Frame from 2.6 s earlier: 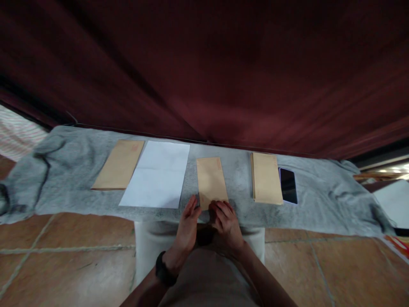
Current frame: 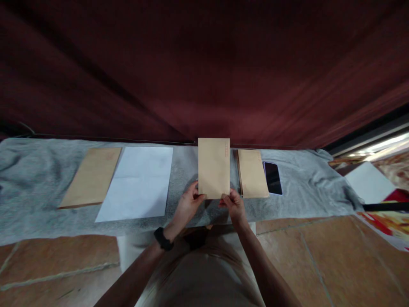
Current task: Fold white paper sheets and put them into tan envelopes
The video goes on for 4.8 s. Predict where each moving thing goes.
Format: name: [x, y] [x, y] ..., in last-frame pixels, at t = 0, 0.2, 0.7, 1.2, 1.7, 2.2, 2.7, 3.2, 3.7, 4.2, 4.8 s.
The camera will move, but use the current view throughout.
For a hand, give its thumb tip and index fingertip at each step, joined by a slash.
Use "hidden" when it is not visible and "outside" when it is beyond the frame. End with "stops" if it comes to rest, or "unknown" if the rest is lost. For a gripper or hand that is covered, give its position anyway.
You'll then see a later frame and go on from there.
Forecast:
tan envelope: [214, 169] [225, 164] [243, 162] [253, 165] [249, 164] [250, 171] [252, 171] stops
white paper sheet: [140, 181] [140, 181] [140, 181] [140, 181] [140, 181] [140, 181] [140, 181] [140, 181] [140, 181] [139, 182] [184, 181]
left hand: [207, 196]/[203, 182] [211, 194]/[205, 176] [220, 195]/[232, 182] [238, 196]/[245, 183] [240, 186]/[238, 168] [242, 191]/[241, 174] [246, 196]/[254, 189] [220, 205]/[226, 198] [155, 194]/[151, 182] [153, 196]/[152, 184] [171, 204]/[171, 192]
right hand: [223, 194]/[222, 193] [228, 192]/[230, 192] [244, 191]/[245, 189] [257, 191]/[256, 189] unknown

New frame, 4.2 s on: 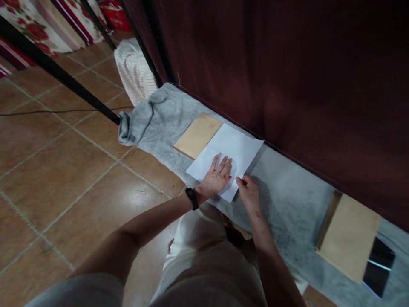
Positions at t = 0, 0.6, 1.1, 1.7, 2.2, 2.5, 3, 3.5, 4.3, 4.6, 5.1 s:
white paper sheet: [226, 159] [264, 185] [266, 187] [266, 185] [266, 185] [266, 185] [265, 186] [270, 187] [281, 190] [263, 195] [261, 195]
left hand: [231, 178]/[233, 167] [242, 197]/[245, 185] [255, 200]/[259, 188] [264, 187]/[272, 178] [274, 172]/[278, 164] [269, 183]/[276, 174] [249, 177]/[251, 164] [262, 173]/[259, 171] [251, 179]/[255, 180] [236, 190]/[247, 192] [225, 215]/[238, 217]
right hand: [238, 177]/[238, 185] [279, 207]/[275, 209] [283, 213]/[286, 205] [269, 187]/[272, 176] [279, 172]/[282, 163] [275, 183]/[279, 172] [289, 200]/[294, 191] [292, 191]/[287, 194] [304, 217]/[302, 210] [285, 228]/[278, 215] [279, 246]/[269, 229]

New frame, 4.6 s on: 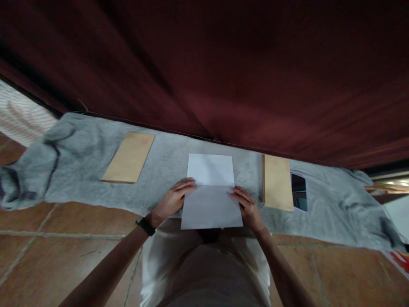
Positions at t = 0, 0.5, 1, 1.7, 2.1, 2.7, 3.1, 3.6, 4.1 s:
white paper sheet: [211, 186] [210, 187] [211, 179] [211, 175] [212, 173] stops
left hand: [187, 194]/[197, 191] [185, 223]/[197, 217] [191, 193]/[192, 193] [192, 178]/[189, 181] [193, 171]/[189, 173] [194, 162]/[190, 165] [195, 162]/[191, 164] [195, 162]/[191, 164] [217, 175]/[216, 166]
right hand: [239, 203]/[230, 196] [239, 221]/[226, 212] [234, 199]/[230, 198] [233, 186]/[232, 189] [232, 181]/[233, 184] [232, 172]/[233, 173] [233, 171]/[236, 167] [214, 178]/[216, 167] [218, 179]/[217, 168]

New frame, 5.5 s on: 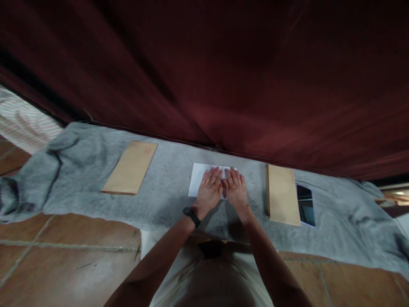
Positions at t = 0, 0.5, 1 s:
left hand: [219, 184]/[220, 172] [201, 183]/[197, 170] [214, 198]/[220, 189]
right hand: [225, 182]/[226, 171] [225, 182]/[226, 171] [234, 180]/[237, 171]

